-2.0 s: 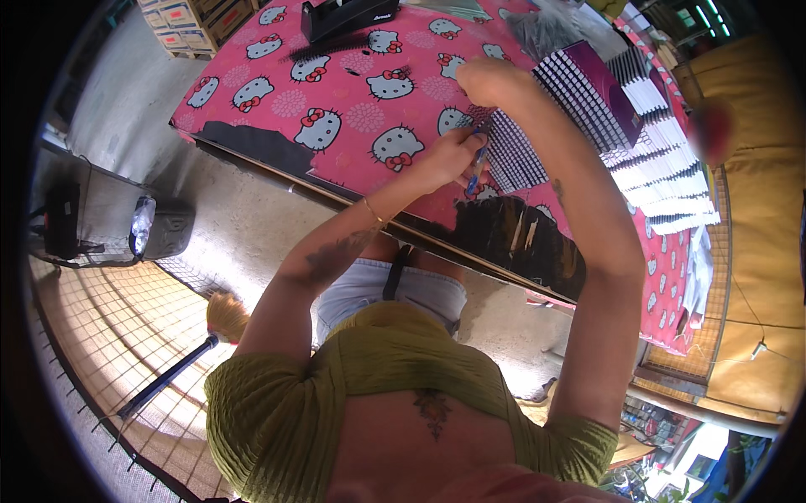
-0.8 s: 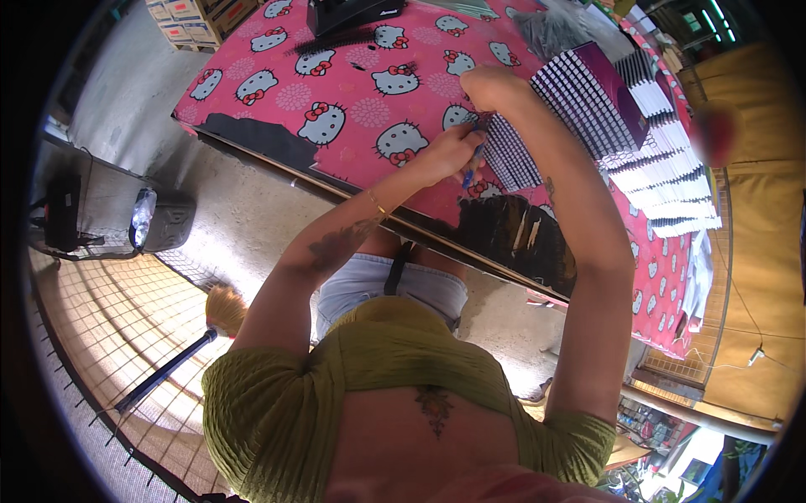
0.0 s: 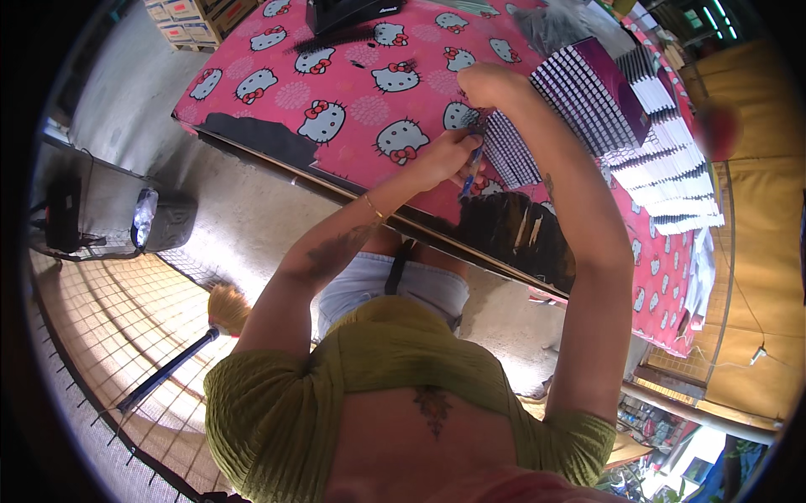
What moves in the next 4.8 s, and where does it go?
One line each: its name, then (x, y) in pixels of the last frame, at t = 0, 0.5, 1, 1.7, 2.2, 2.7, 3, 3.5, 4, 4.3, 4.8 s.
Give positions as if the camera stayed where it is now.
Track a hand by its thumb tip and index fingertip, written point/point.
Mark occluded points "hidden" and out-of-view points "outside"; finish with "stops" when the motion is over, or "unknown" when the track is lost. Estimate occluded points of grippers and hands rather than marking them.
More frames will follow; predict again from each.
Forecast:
blue-handled cutting pliers: (475, 160) (472, 163) (470, 167) (470, 161) (463, 159) (464, 158) (468, 165) (468, 166) (445, 142) (402, 138) (402, 138)
bunch of black spiral coil offcuts: hidden hidden hidden hidden hidden hidden hidden hidden hidden (446, 86) (414, 96)
left hand: (478, 137)/(480, 148) (477, 141)/(478, 152) (474, 146)/(475, 157) (472, 140)/(472, 153) (471, 141)/(471, 154) (473, 142)/(472, 155) (471, 141)/(471, 156) (469, 140)/(471, 156) (446, 145)/(433, 136) (414, 74)/(412, 62) (405, 74)/(430, 78)
right hand: (482, 96)/(476, 93) (480, 99)/(472, 93) (478, 101)/(470, 95) (474, 109)/(469, 105) (470, 110)/(464, 107) (469, 113)/(463, 106) (466, 113)/(461, 109) (463, 116)/(457, 112) (444, 92)/(439, 82) (427, 77)/(434, 69) (408, 91)/(423, 75)

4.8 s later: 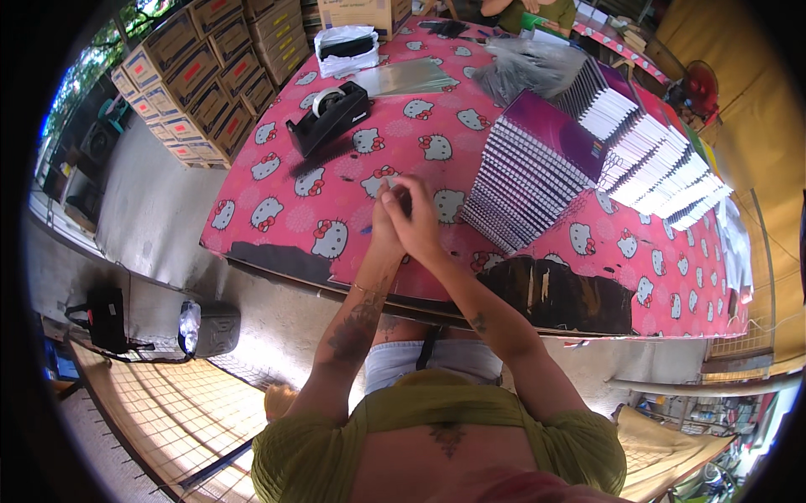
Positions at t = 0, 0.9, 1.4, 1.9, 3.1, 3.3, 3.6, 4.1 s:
blue-handled cutting pliers: (404, 238) (404, 238) (404, 238) (404, 238) (486, 166) (489, 166) (493, 164) (486, 174)
translucent plastic bag of black scraps: (526, 68) (533, 79) (541, 78) (533, 67) stops
left hand: (390, 180)/(413, 177) (528, 66)/(526, 64) (541, 30)/(538, 38) (437, 100)/(434, 94) (462, 154)/(485, 154) (466, 151)/(489, 155) (469, 153)/(491, 158) (469, 167)/(483, 159)
right hand: (396, 197)/(404, 178) (462, 303)/(458, 288) (455, 303)/(455, 291) (459, 296)/(458, 285) (510, 140)/(494, 111) (513, 139)/(497, 111) (513, 140)/(501, 115) (516, 148)/(504, 121)

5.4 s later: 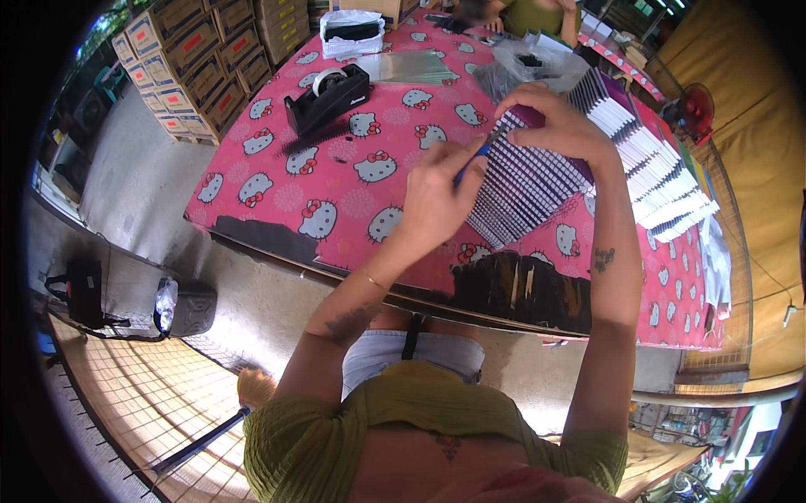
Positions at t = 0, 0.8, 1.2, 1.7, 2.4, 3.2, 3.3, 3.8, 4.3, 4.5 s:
blue-handled cutting pliers: (476, 157) (477, 171) (477, 176) (467, 168) (469, 184) (461, 187) (465, 186) (464, 193) (462, 187) (460, 202)
left hand: (461, 157)/(475, 157) (460, 160)/(472, 164) (459, 161)/(477, 168) (460, 166)/(461, 154) (455, 173)/(468, 173) (444, 171)/(463, 177) (447, 171)/(466, 178) (454, 182)/(462, 183) (463, 188)/(455, 171) (448, 185)/(460, 190)

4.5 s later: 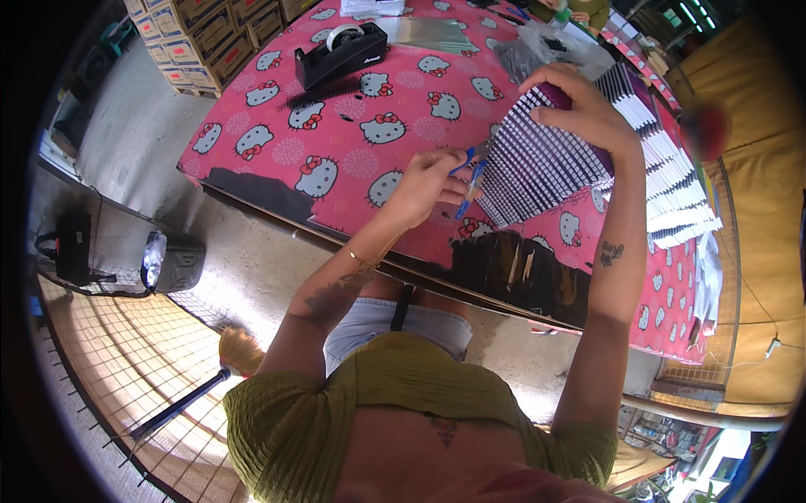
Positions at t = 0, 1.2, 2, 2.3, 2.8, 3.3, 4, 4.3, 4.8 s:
blue-handled cutting pliers: (472, 174) (463, 180) (462, 171) (466, 185) (462, 185) (461, 190) (452, 182) (455, 194) (453, 185)
left hand: (461, 154)/(472, 161) (463, 167)/(465, 165) (464, 168)/(462, 154) (456, 166)/(466, 173) (452, 168)/(464, 176) (453, 170)/(461, 180) (451, 179)/(458, 180) (451, 177)/(460, 183) (458, 178)/(456, 166)

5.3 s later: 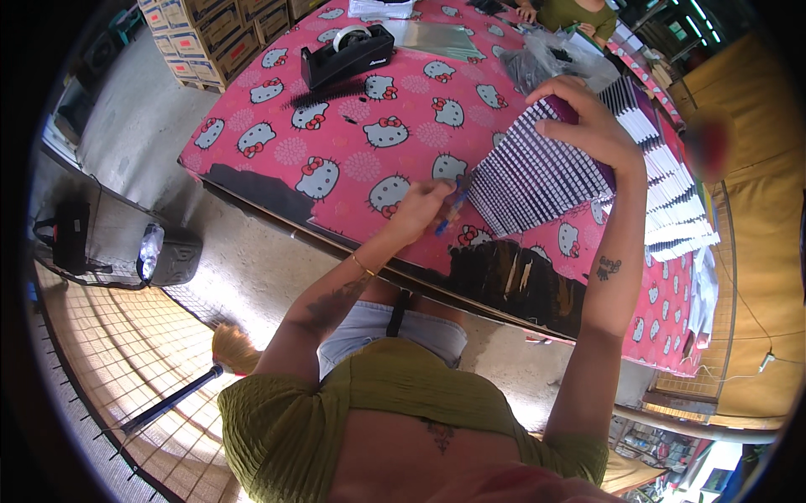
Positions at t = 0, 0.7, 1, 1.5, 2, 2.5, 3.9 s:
left hand: (454, 187)/(458, 187) (443, 183)/(453, 193) (444, 186)/(453, 194) (447, 186)/(454, 190) (445, 185)/(452, 196) (446, 189)/(452, 196) (448, 194)/(438, 186)

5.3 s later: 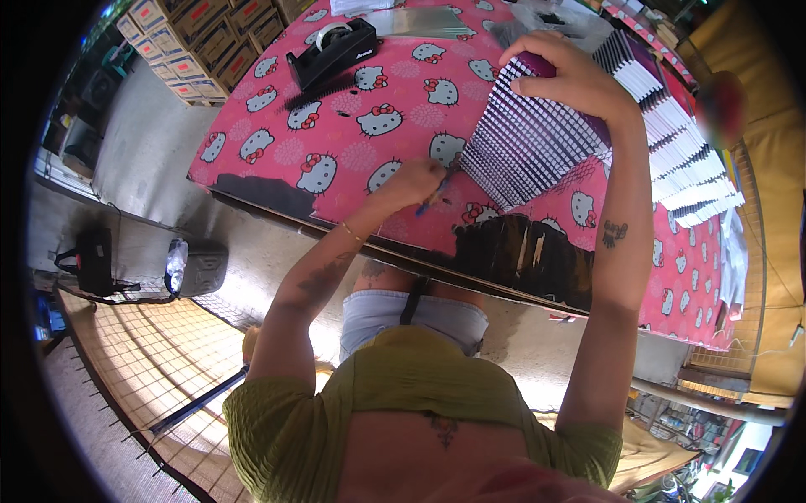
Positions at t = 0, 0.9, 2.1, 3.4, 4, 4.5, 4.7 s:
blue-handled cutting pliers: (438, 187) (395, 152) hidden (497, 90) (496, 99) (493, 98) (499, 112)
left hand: (444, 173)/(442, 177) (404, 157)/(402, 142) (396, 148)/(384, 120) (488, 68)/(498, 82) (496, 76)/(506, 91) (491, 76)/(501, 91) (490, 86)/(501, 101)
right hand: (521, 88)/(510, 64) (659, 2)/outside (461, 191)/(454, 177) (480, 29)/(482, 20) (481, 24)/(481, 13) (475, 38)/(471, 29) (463, 21)/(456, 11)

